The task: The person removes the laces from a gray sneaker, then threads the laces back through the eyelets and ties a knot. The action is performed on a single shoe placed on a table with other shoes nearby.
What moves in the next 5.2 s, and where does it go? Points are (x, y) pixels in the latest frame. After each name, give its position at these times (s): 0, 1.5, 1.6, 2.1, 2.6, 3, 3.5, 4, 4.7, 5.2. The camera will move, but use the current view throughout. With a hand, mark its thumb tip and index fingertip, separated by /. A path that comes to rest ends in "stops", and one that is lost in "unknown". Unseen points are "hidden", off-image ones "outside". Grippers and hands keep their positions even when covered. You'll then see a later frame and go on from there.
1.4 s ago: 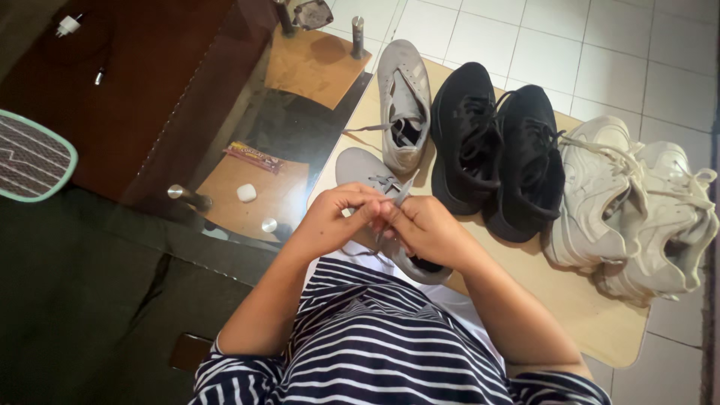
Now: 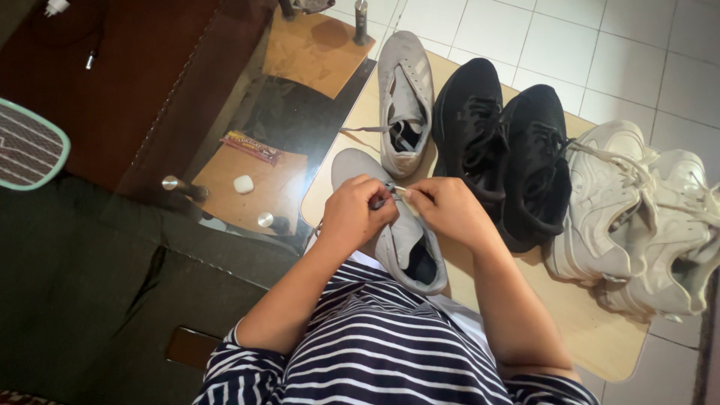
gray shoelace: (390, 194) (396, 196) (399, 196) (433, 212) (384, 196) (380, 197) (381, 195) (380, 197) (380, 199) (387, 204)
left hand: (392, 206)/(383, 202) (401, 214)/(387, 199) (403, 213)/(387, 198) (403, 214)/(378, 193) (381, 222)/(365, 219) (369, 222)/(367, 220) (365, 215)/(369, 218) (367, 215)/(370, 217) (373, 213)/(372, 213) (342, 204)/(345, 208)
right hand: (410, 195)/(410, 192) (413, 198)/(420, 204) (419, 196)/(424, 199) (523, 222)/(525, 224) (404, 200)/(411, 178) (383, 219)/(372, 193) (381, 228)/(382, 217) (380, 218)/(386, 216) (379, 228)/(389, 212) (403, 219)/(410, 172)

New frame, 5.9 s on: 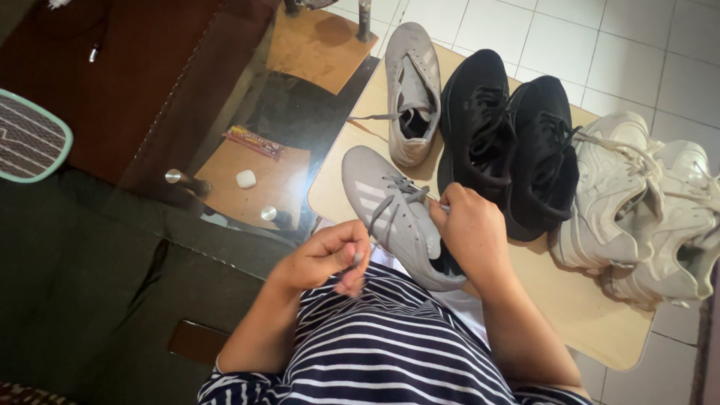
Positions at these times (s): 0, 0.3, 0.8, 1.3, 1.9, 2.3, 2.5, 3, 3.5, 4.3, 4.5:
gray sneaker: (402, 220) (401, 222) (398, 225) (395, 227) (394, 225) (390, 230) (394, 225) (408, 216) stops
gray shoelace: (390, 201) (393, 200) (384, 206) (381, 208) (383, 205) (379, 215) (382, 209) (415, 206) (402, 196) (398, 190) (413, 194)
left hand: (358, 245)/(361, 259) (388, 228)/(381, 213) (363, 250)/(363, 247) (370, 221)/(371, 228) (364, 220)/(372, 213) (375, 226)/(371, 226) (368, 204)/(369, 212) (412, 173)/(409, 171) (328, 172)/(336, 180) (384, 177)/(402, 153) (389, 203)/(423, 151)
right hand: (431, 203)/(446, 205) (423, 206)/(439, 208) (420, 209)/(435, 210) (413, 212)/(426, 209) (412, 210)/(424, 208) (406, 215)/(419, 211) (415, 207)/(427, 212) (425, 203)/(400, 215) (487, 214)/(485, 220) (421, 209)/(427, 192) (429, 203)/(436, 184)

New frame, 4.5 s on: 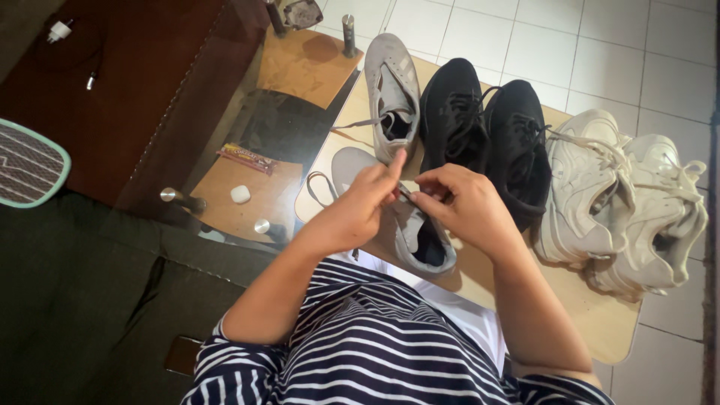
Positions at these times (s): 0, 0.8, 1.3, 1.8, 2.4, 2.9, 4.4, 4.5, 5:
gray shoelace: (399, 191) (389, 190) (387, 189) (387, 187) (396, 194) (398, 196) (382, 184) (382, 184) (386, 188)
left hand: (377, 201)/(407, 149) (394, 204)/(387, 201) (395, 201)/(390, 199) (398, 198)/(391, 198) (398, 212)/(382, 203) (405, 219)/(400, 190) (378, 221)/(372, 213) stops
right hand: (416, 199)/(422, 181) (410, 201)/(415, 203) (406, 193)/(415, 205) (402, 211)/(405, 197) (420, 188)/(424, 183) (419, 207)/(420, 196) (384, 215)/(384, 208) (387, 211)/(385, 205) (396, 211)/(392, 204)

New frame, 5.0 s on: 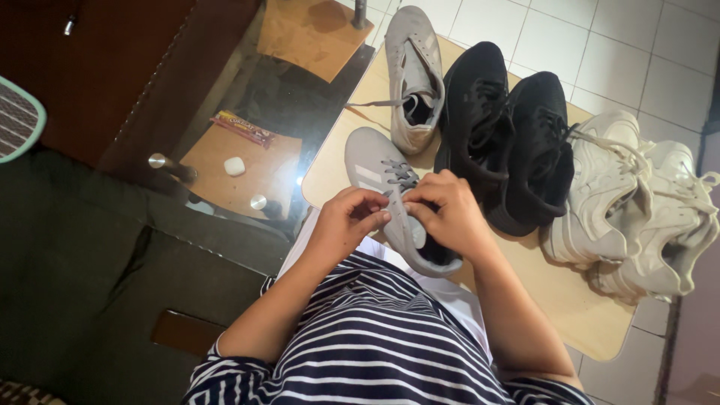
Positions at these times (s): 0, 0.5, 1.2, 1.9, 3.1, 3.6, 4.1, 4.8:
gray shoelace: (398, 182) (396, 182) (400, 197) (400, 188) (397, 187) (401, 189) (401, 195) (398, 185)
left hand: (387, 218)/(384, 204) (387, 206)/(382, 201) (342, 278)/(342, 283) (389, 211)/(378, 208) (381, 170)/(410, 182) (394, 191)/(402, 185) (384, 210)/(383, 186) (410, 209)/(404, 205)
right hand: (407, 209)/(404, 200) (410, 215)/(415, 188) (417, 215)/(452, 175) (425, 205)/(439, 198) (402, 222)/(392, 197) (409, 217)/(419, 194) (443, 209)/(432, 198) (428, 202)/(427, 200)

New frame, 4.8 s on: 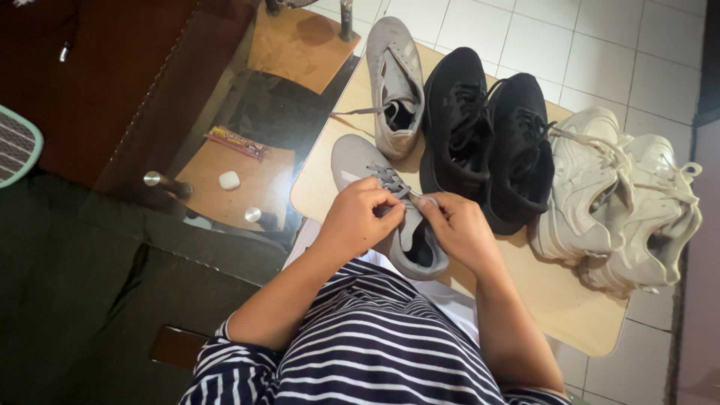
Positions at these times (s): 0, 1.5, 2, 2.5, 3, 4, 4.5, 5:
gray shoelace: (391, 186) (393, 183) (396, 182) (414, 197) (405, 194) (394, 188) (394, 189) (388, 195)
left hand: (404, 209)/(398, 205) (409, 201)/(404, 200) (413, 206)/(407, 198) (396, 225)/(381, 193) (398, 226)/(392, 186) (391, 236)/(380, 219) (383, 228)/(382, 216) (358, 217)/(360, 217)
right hand: (422, 202)/(421, 201) (422, 202)/(417, 195) (425, 197)/(426, 195) (575, 183)/(568, 181) (508, 174)/(498, 185) (398, 230)/(402, 228) (397, 222)/(394, 214) (410, 224)/(450, 181)

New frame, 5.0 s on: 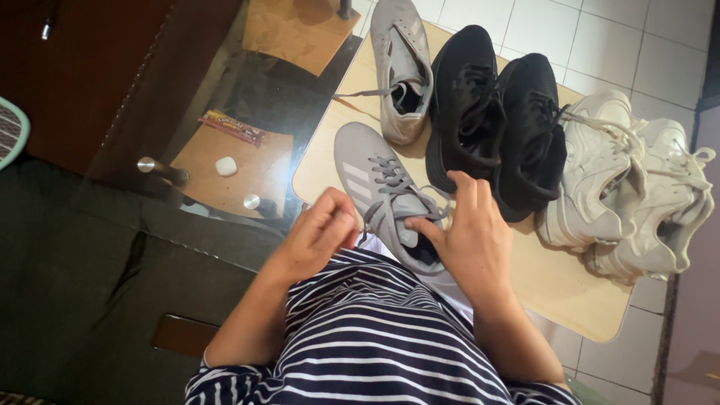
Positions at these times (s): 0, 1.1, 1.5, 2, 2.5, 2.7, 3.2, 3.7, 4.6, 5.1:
gray sneaker: (389, 201) (389, 206) (390, 210) (391, 212) (390, 212) (390, 211) (394, 218) (394, 218) (389, 212) (386, 210)
gray shoelace: (387, 191) (387, 192) (390, 196) (388, 198) (389, 198) (387, 202) (389, 199) (409, 203) (396, 192) (391, 188)
left hand: (355, 214)/(357, 214) (368, 230)/(362, 213) (377, 231)/(371, 230) (368, 218)/(382, 211) (383, 254)/(375, 241) (379, 246)/(367, 238) (363, 160)/(357, 171) (424, 221)/(435, 192) (408, 217)/(411, 203) (407, 209)/(405, 202)
right hand: (409, 222)/(452, 176) (423, 217)/(437, 194) (425, 215)/(435, 200) (427, 215)/(436, 201) (425, 216)/(432, 204) (420, 215)/(428, 201) (460, 218)/(445, 219) (429, 197)/(425, 203) (420, 210)/(425, 202) (427, 200)/(420, 203)

